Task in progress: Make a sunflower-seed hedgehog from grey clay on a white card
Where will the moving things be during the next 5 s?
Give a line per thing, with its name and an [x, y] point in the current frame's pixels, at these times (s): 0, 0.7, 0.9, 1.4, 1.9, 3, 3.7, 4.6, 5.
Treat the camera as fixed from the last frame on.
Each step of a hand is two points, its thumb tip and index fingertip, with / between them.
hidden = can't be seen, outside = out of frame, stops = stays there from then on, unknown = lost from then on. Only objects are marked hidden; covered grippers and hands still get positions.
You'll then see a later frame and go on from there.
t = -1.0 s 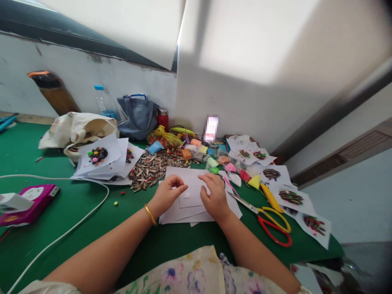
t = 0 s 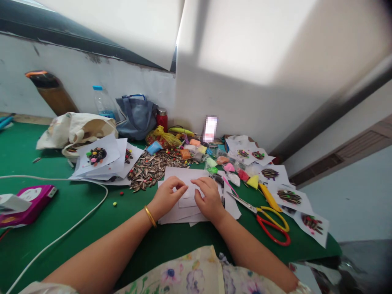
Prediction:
bag of red clay: [243, 176] [243, 176] [243, 176] [243, 176] [243, 176] [243, 176] [243, 176] [240, 169] [230, 165]
left hand: [186, 187]/[185, 190] [187, 189]/[187, 192] [188, 191]/[185, 192] [190, 189]/[185, 194] [190, 188]/[188, 198] [182, 192]/[184, 192] [180, 192]/[184, 192] [183, 189]/[184, 189] [185, 187]/[187, 187]
right hand: [198, 190]/[191, 181] [197, 190]/[191, 183] [196, 190]/[190, 183] [190, 193]/[188, 189] [190, 193]/[188, 191] [193, 194]/[188, 193] [191, 196]/[186, 195] [241, 173]/[243, 170] [232, 167]/[231, 162]

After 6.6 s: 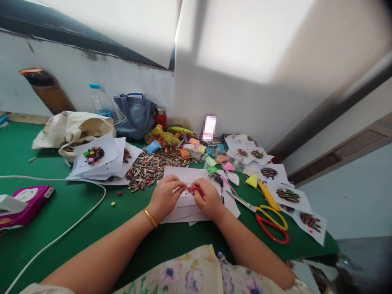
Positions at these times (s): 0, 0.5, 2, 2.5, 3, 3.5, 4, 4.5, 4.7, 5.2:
bag of red clay: [195, 189] [195, 189] [198, 167] [201, 171] stops
right hand: [197, 191]/[192, 189] [197, 191]/[192, 188] [200, 169]/[196, 163] [196, 189]/[191, 181] [193, 189]/[188, 183] stops

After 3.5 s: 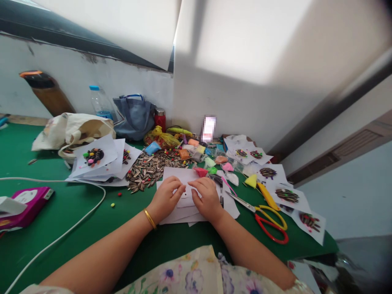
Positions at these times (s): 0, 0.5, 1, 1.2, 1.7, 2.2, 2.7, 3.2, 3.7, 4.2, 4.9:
left hand: [185, 186]/[185, 193] [186, 187]/[183, 193] [188, 191]/[184, 190] [186, 187]/[184, 193] [186, 187]/[184, 191] [180, 193]/[183, 192] [180, 197]/[182, 196] [179, 198]/[183, 198] [179, 198]/[183, 198] [180, 199]/[183, 201] [179, 197]/[183, 197]

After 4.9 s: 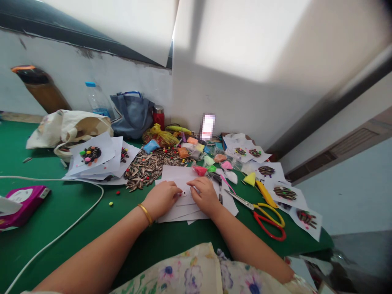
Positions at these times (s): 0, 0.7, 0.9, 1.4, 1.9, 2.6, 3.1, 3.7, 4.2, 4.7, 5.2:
left hand: [178, 195]/[182, 195] [180, 201]/[184, 179] stops
right hand: [192, 188]/[186, 185] [198, 177]/[196, 173] [198, 175]/[195, 170] [211, 177]/[207, 174] [213, 180]/[207, 179] [197, 189]/[190, 186] [199, 187]/[194, 183] [197, 188]/[192, 186] stops

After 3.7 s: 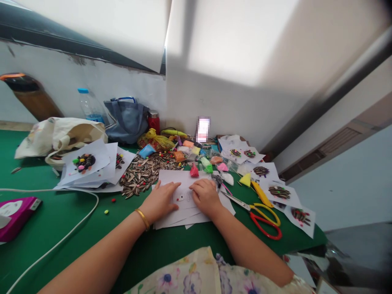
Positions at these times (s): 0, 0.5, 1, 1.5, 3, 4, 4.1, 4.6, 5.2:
bag of black clay: [218, 179] [218, 179] [218, 179] [218, 179] [190, 192] [217, 177] [218, 177] [212, 181] [212, 181]
right hand: [194, 192]/[189, 190] [194, 192]/[189, 190] [194, 191]/[189, 189] [194, 192]/[189, 190] [181, 201]/[183, 186] [216, 178]/[217, 168] [215, 176]/[217, 166] [189, 161]/[194, 158] [202, 159]/[196, 152]

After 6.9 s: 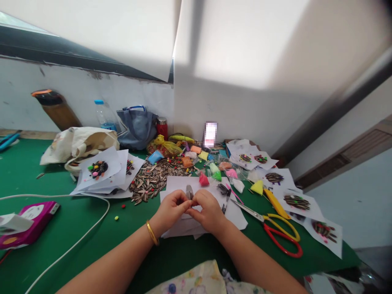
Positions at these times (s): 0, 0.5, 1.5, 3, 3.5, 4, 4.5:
bag of grey clay: [189, 194] [189, 192] [189, 191] [197, 196] [196, 198] [195, 199] [190, 193]
right hand: [185, 209]/[194, 209] [188, 207]/[193, 208] [190, 208]/[192, 208] [188, 204]/[192, 187] [187, 209]/[190, 187] [187, 210]/[189, 187] [187, 207]/[194, 206]

